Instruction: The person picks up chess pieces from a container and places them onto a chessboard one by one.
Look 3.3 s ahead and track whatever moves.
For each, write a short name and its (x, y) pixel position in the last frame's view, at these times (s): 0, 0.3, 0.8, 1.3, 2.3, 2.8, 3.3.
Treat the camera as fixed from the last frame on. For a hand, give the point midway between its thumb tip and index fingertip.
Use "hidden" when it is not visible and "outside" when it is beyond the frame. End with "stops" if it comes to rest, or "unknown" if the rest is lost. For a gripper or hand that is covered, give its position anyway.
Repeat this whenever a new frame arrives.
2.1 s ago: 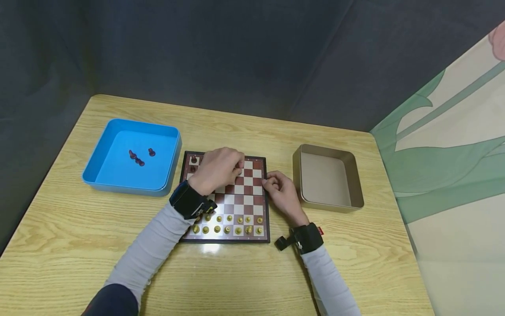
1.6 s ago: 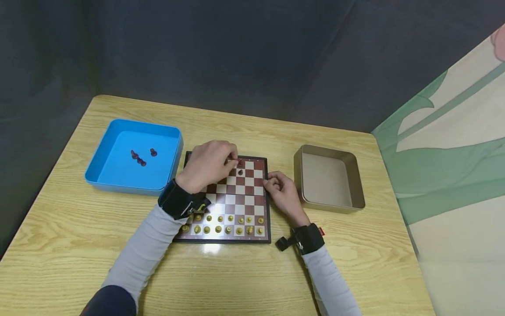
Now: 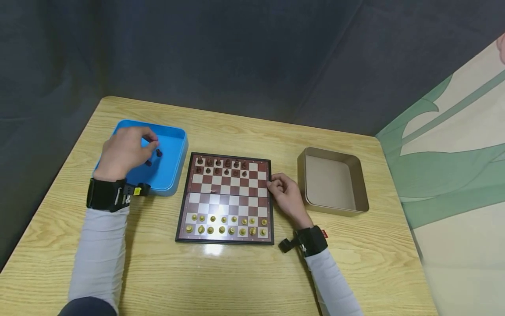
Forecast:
dark chess knight: hidden hidden (136, 152) (138, 151) (153, 148) (169, 149) (188, 149)
left hand: (164, 143) (154, 144) (148, 152) (146, 154) (157, 144) (174, 147) (194, 149)

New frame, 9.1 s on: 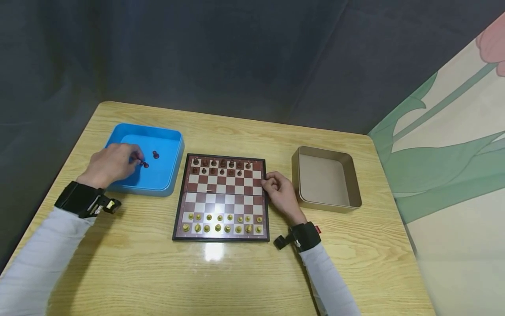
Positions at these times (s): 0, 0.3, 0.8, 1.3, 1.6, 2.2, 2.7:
dark chess pawn: (142, 162) (142, 161) (152, 154) (177, 154) (198, 154) (229, 158) (244, 167)
left hand: (145, 162) (143, 159) (157, 152) (182, 154) (202, 154) (234, 158) (248, 165)

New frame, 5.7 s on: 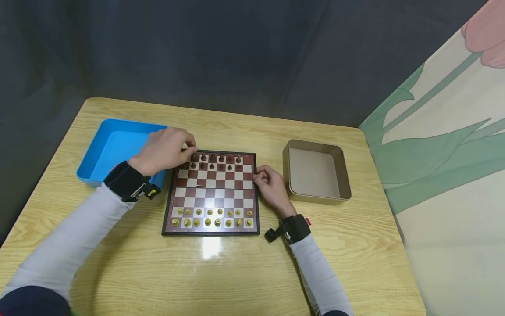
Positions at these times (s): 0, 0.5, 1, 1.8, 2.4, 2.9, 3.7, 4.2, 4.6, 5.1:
dark chess rook: hidden hidden hidden (144, 151) (145, 151) (147, 146) (176, 144) (202, 145) (214, 145) (234, 149)
left hand: (201, 151) (170, 143) (154, 147) (152, 151) (151, 150) (154, 146) (183, 143) (208, 144) (221, 146) (240, 149)

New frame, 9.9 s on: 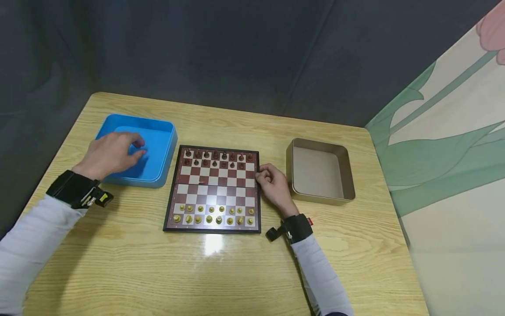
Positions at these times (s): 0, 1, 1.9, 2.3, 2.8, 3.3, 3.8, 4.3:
dark chess pawn: hidden (137, 157) (147, 147) (164, 142) (191, 143) (224, 147) (239, 153) (248, 159)
left hand: (149, 150) (142, 157) (152, 148) (170, 142) (196, 142) (230, 150) (245, 153) (252, 159)

